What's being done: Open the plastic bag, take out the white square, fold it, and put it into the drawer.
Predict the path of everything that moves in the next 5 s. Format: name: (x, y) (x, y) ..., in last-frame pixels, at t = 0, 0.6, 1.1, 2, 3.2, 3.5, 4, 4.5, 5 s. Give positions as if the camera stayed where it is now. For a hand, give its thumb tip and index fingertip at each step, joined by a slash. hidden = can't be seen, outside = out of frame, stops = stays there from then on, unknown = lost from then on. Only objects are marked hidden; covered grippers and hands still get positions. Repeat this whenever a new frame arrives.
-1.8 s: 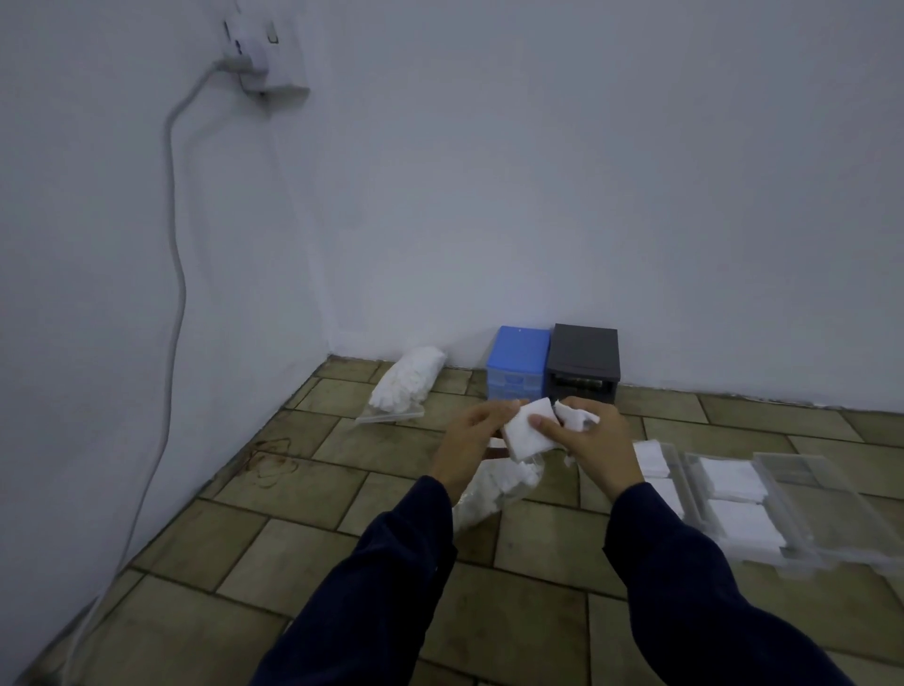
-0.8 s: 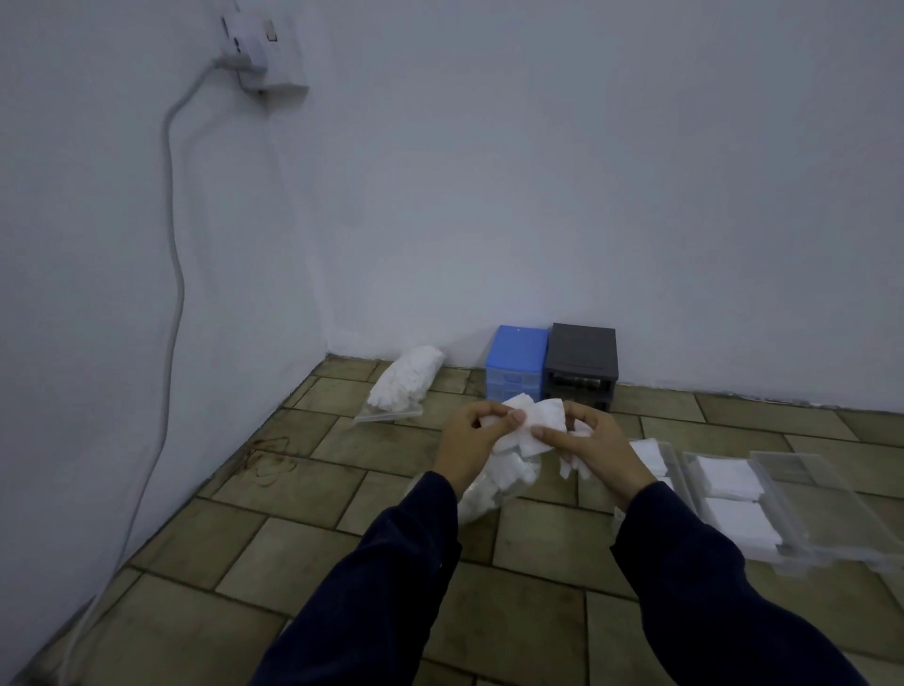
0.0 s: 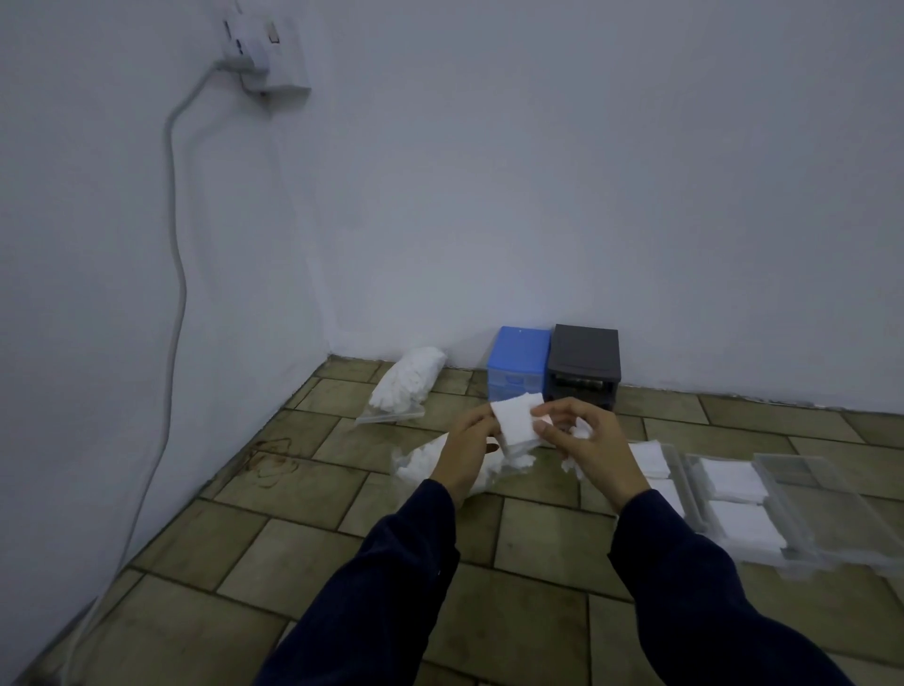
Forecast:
left hand: (499, 421)/(519, 410) (512, 416)/(518, 422) (490, 433)/(488, 431) (508, 420)/(507, 414) (503, 440)/(512, 421) (515, 447)/(519, 425) (516, 445)/(523, 423) (515, 444)/(523, 407) (512, 423)/(520, 405)
right hand: (534, 425)/(532, 416) (533, 432)/(524, 423) (562, 427)/(555, 394) (555, 424)/(545, 402) (552, 409)/(543, 414) (537, 419)/(550, 420) (534, 429)/(533, 418) (532, 432)/(530, 416) (534, 429)/(529, 412)

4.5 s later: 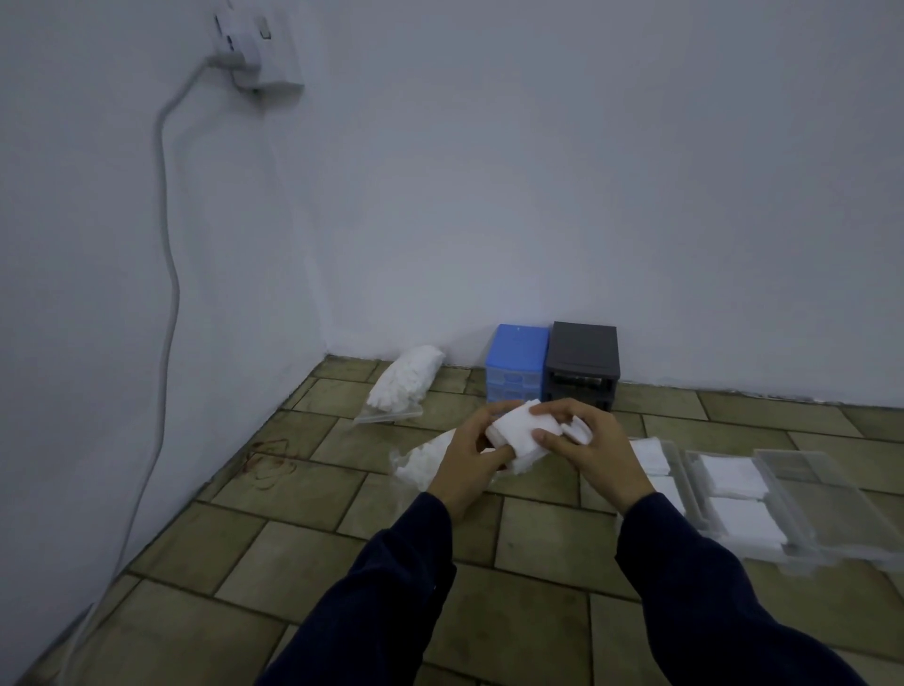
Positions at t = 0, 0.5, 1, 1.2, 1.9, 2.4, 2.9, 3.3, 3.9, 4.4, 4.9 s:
left hand: (514, 443)/(523, 406) (511, 423)/(520, 404) (523, 429)/(542, 433) (534, 418)/(545, 427) (515, 428)/(512, 429) (510, 426)/(511, 430) (499, 420)/(490, 423) (514, 421)/(504, 426) (507, 424)/(508, 427) (496, 424)/(509, 418) (506, 417)/(515, 418)
right hand: (532, 432)/(530, 415) (533, 428)/(529, 411) (560, 407)/(565, 395) (539, 421)/(548, 413) (536, 426)/(536, 425) (554, 416)/(544, 412) (544, 424)/(542, 416) (549, 417)/(565, 420) (535, 431)/(534, 406) (531, 429)/(539, 434) (525, 431)/(536, 435)

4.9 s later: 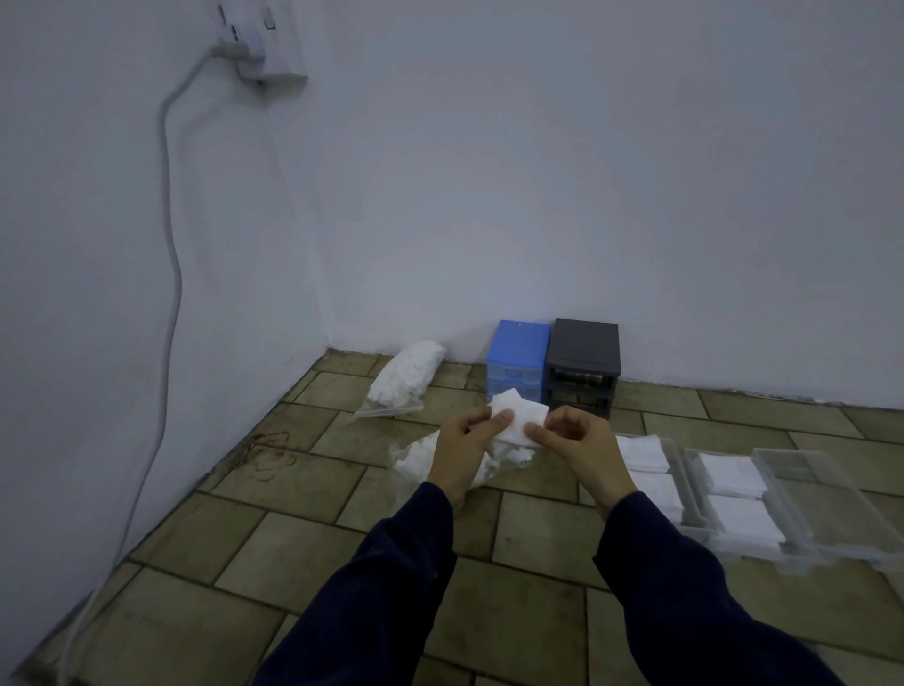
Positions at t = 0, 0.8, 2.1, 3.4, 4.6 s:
stack of white squares: (517, 419) (520, 413) (518, 417) (787, 458) (798, 509)
left hand: (506, 412)/(515, 414) (506, 407)/(513, 405) (491, 428)/(499, 384) (729, 461)/(734, 436) (810, 542)/(783, 491)
right hand: (524, 426)/(536, 431) (532, 408)/(543, 403) (526, 418)/(529, 404) (803, 458)/(830, 457) (803, 536)/(799, 501)

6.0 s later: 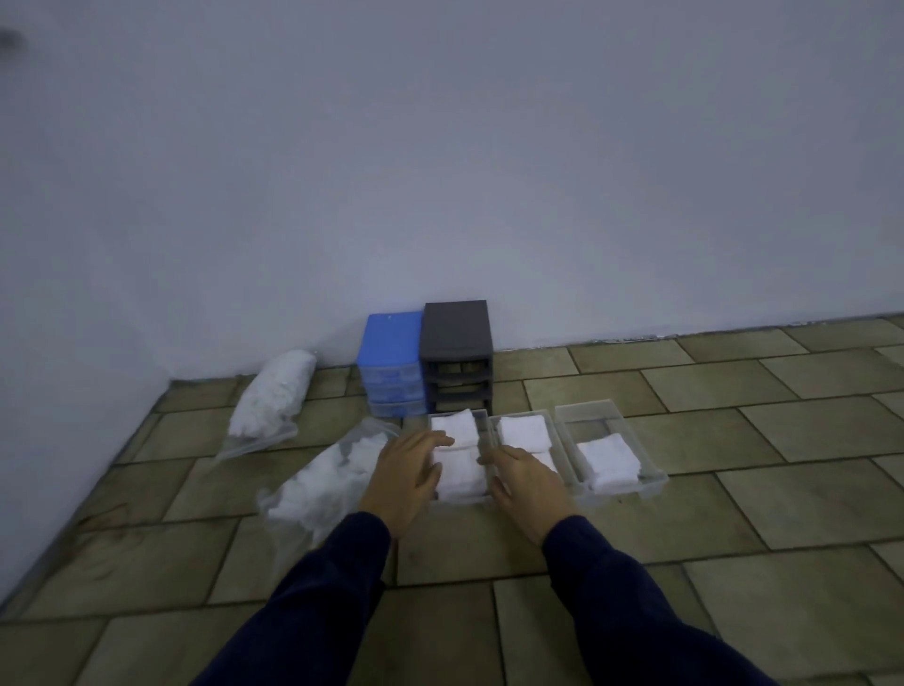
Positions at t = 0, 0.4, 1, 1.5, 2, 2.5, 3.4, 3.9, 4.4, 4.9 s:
clear plastic bag of white squares: (322, 488) (363, 483) (331, 473) (316, 471) (302, 486) (306, 473) (301, 477) (295, 479) (293, 480) (286, 473)
left hand: (441, 460)/(453, 442) (340, 466)/(345, 449) (281, 481)/(287, 453) (277, 471)/(280, 441) (271, 460)/(277, 440) (274, 453)/(273, 429) (275, 464)/(274, 438) (277, 472)/(268, 446) (277, 467)/(269, 446) (271, 459)/(270, 441)
right hand: (487, 468)/(476, 447) (404, 477)/(393, 454) (382, 447)/(372, 441) (315, 474)/(323, 450) (301, 473)/(304, 479) (290, 470)/(325, 444) (309, 460)/(319, 444) (344, 426)/(328, 424) (317, 427)/(321, 428) (313, 452)/(330, 440)

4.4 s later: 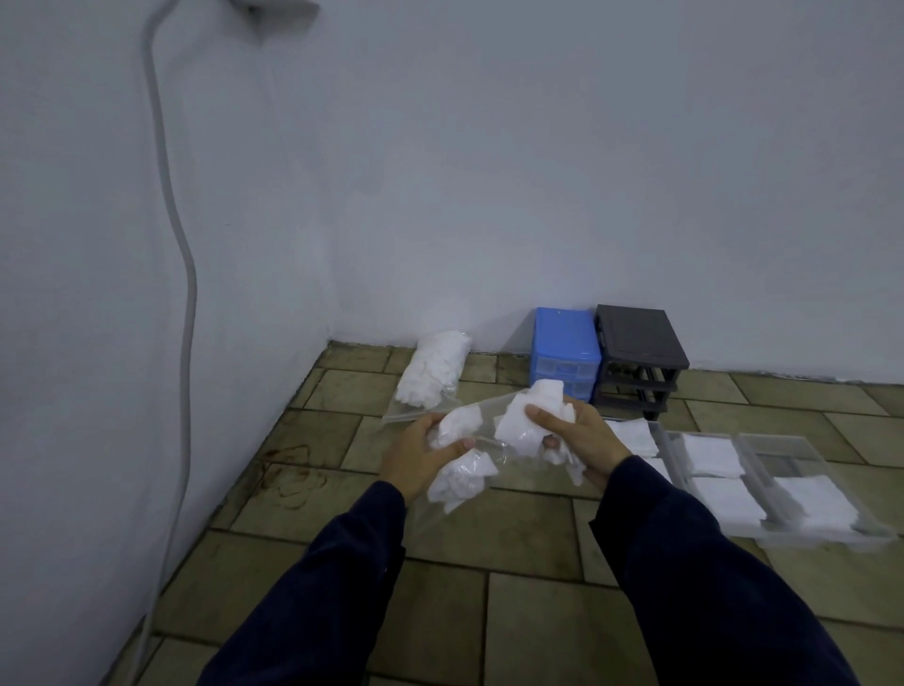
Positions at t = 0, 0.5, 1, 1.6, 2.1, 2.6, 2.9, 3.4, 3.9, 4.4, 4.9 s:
bunch of loose white squares: (535, 419) (529, 417) (520, 435) (558, 419) (543, 396) (521, 404) (533, 401) (523, 402) (521, 402) (525, 402) (530, 399)
left hand: (471, 438)/(456, 417) (471, 430)/(464, 413) (471, 428)/(470, 414) (466, 436)/(460, 416) (482, 419)/(482, 404) (474, 394)/(484, 396) (471, 401)/(482, 403) (488, 389)/(503, 396) (491, 397)/(512, 408) (495, 387)/(513, 398) (502, 385)/(504, 411)
right hand: (525, 408)/(521, 409) (512, 431)/(520, 423) (503, 448)/(507, 438) (541, 417)/(549, 421) (530, 389)/(535, 382) (504, 399)/(511, 395) (516, 388)/(523, 384) (504, 404)/(524, 398) (500, 403)/(518, 396) (503, 399)/(528, 402) (519, 385)/(537, 399)

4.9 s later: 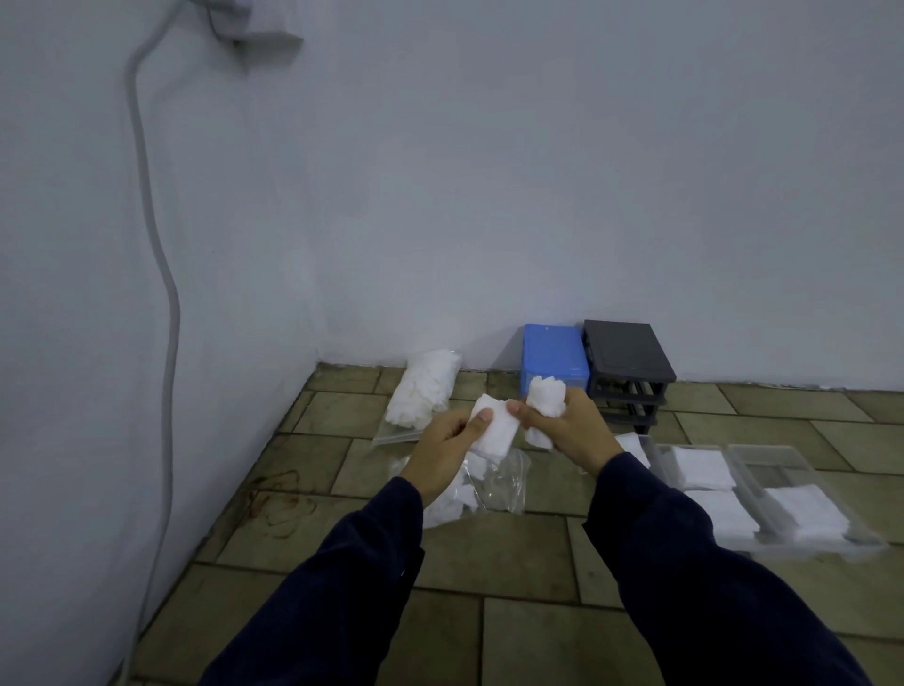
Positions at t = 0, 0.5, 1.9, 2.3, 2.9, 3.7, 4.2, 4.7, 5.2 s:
bunch of loose white squares: (520, 417) (533, 402) (523, 419) (519, 428) (513, 419) (525, 419) (507, 413) (513, 409) (532, 433)
left hand: (491, 404)/(494, 430) (459, 406)/(457, 388) (480, 412)/(484, 414) (492, 424)/(498, 428) (471, 415)/(491, 401) (458, 409)/(483, 418) (506, 418)/(505, 426) (504, 397)/(497, 415) (515, 421)/(510, 428)
right hand: (508, 404)/(526, 417) (521, 393)/(518, 398) (516, 417)/(525, 418) (508, 436)/(525, 427) (499, 417)/(513, 405) (504, 413)/(506, 407) (484, 423)/(506, 400) (502, 410)/(517, 396) (532, 437)/(531, 423)

